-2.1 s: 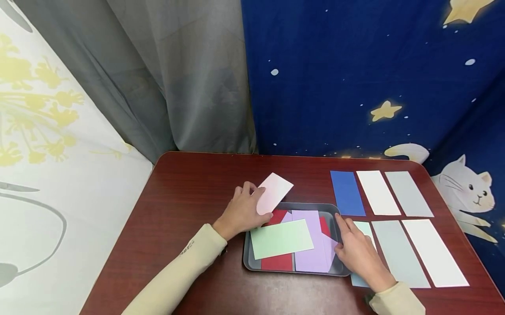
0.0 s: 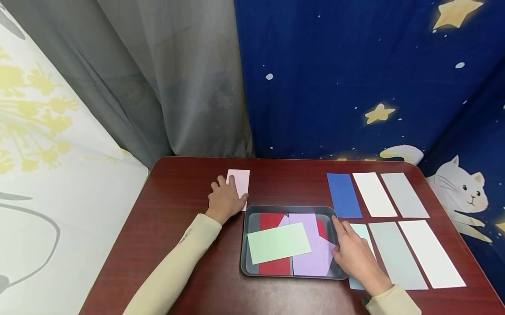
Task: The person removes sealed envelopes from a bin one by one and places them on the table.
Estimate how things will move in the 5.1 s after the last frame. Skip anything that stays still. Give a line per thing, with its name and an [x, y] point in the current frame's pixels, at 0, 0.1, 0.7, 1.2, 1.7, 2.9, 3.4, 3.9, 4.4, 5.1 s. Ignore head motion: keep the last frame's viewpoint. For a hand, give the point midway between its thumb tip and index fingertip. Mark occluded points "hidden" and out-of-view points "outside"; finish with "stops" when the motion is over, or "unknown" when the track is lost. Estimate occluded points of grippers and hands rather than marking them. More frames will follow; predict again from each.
light green envelope: [279, 242] [279, 242] [279, 242] [280, 242] [280, 241] [282, 239] [280, 230] [268, 215] [257, 205] [246, 196]
left hand: [234, 187] [235, 186] [263, 212] [278, 243] [278, 246] [279, 243] [275, 232] [262, 218] [251, 208] [239, 199]

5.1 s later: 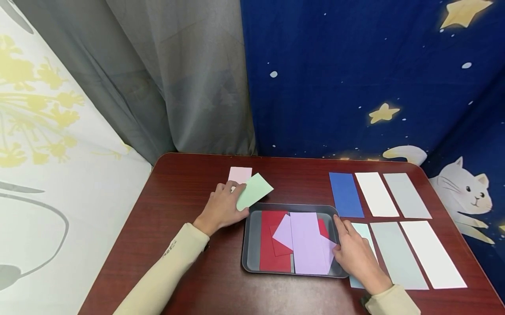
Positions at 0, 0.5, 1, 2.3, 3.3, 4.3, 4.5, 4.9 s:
light green envelope: [248, 194] [242, 191] [233, 188] [210, 181] [210, 182] [208, 185] stops
left hand: [241, 197] [235, 193] [226, 190] [205, 182] [205, 184] [238, 183] [253, 189] [285, 216]

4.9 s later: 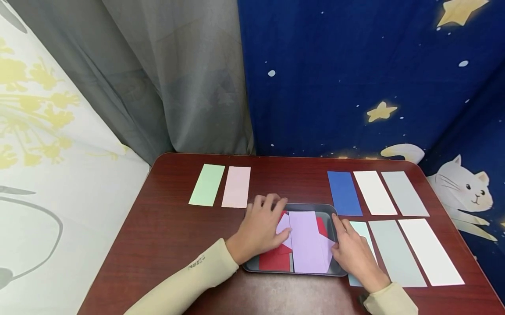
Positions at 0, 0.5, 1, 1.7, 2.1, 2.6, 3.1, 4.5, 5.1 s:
lavender envelope: [305, 241] [307, 242] [307, 242] [309, 242] [308, 241] [306, 240] [303, 238] [297, 230] [283, 220]
left hand: [283, 215] [305, 249] [301, 255] [304, 264] [305, 262] [304, 262] [303, 260] [305, 247] [292, 233]

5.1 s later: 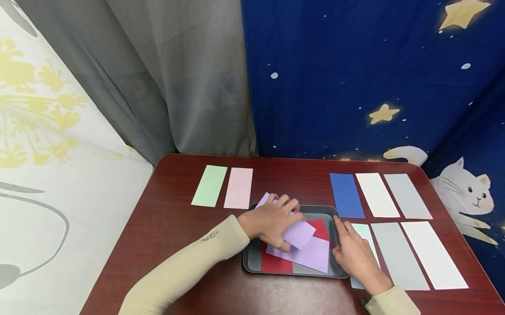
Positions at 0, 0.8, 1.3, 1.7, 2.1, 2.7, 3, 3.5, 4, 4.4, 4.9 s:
lavender envelope: [285, 221] [264, 209] [246, 200] [230, 196] [217, 191] [201, 187] [194, 182] [189, 179] stops
left hand: [294, 234] [266, 212] [249, 200] [234, 196] [220, 191] [202, 185] [193, 180] [186, 174] [181, 173] stops

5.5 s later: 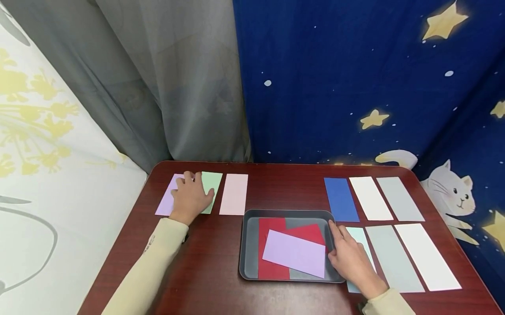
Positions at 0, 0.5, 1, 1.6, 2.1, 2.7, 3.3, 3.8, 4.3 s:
lavender envelope: [294, 253] [294, 253] [294, 253] [294, 253] [295, 255] [296, 250] [286, 243] [261, 240] [233, 239]
left hand: [200, 183] [239, 202] [276, 238] [292, 257] [292, 257] [294, 254] [282, 247] [257, 243] [231, 240]

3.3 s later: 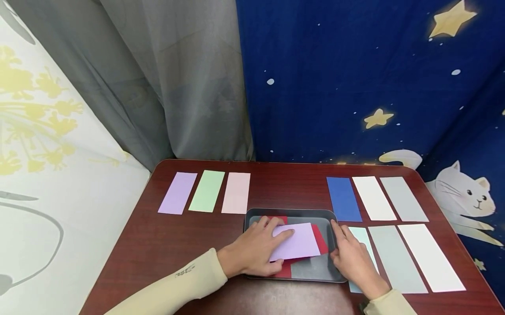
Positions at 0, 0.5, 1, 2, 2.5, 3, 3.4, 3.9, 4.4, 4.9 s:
lavender envelope: [288, 242] [263, 239] [235, 238] [222, 244] stops
red envelope: [318, 240] [318, 240] [318, 240] [318, 240] [318, 240] [318, 240] [318, 240] [318, 240] [298, 247] [297, 246]
left hand: [284, 247] [259, 242] [233, 239] [223, 246] [224, 247] [225, 240] [245, 233] [283, 243] [296, 252] [291, 253]

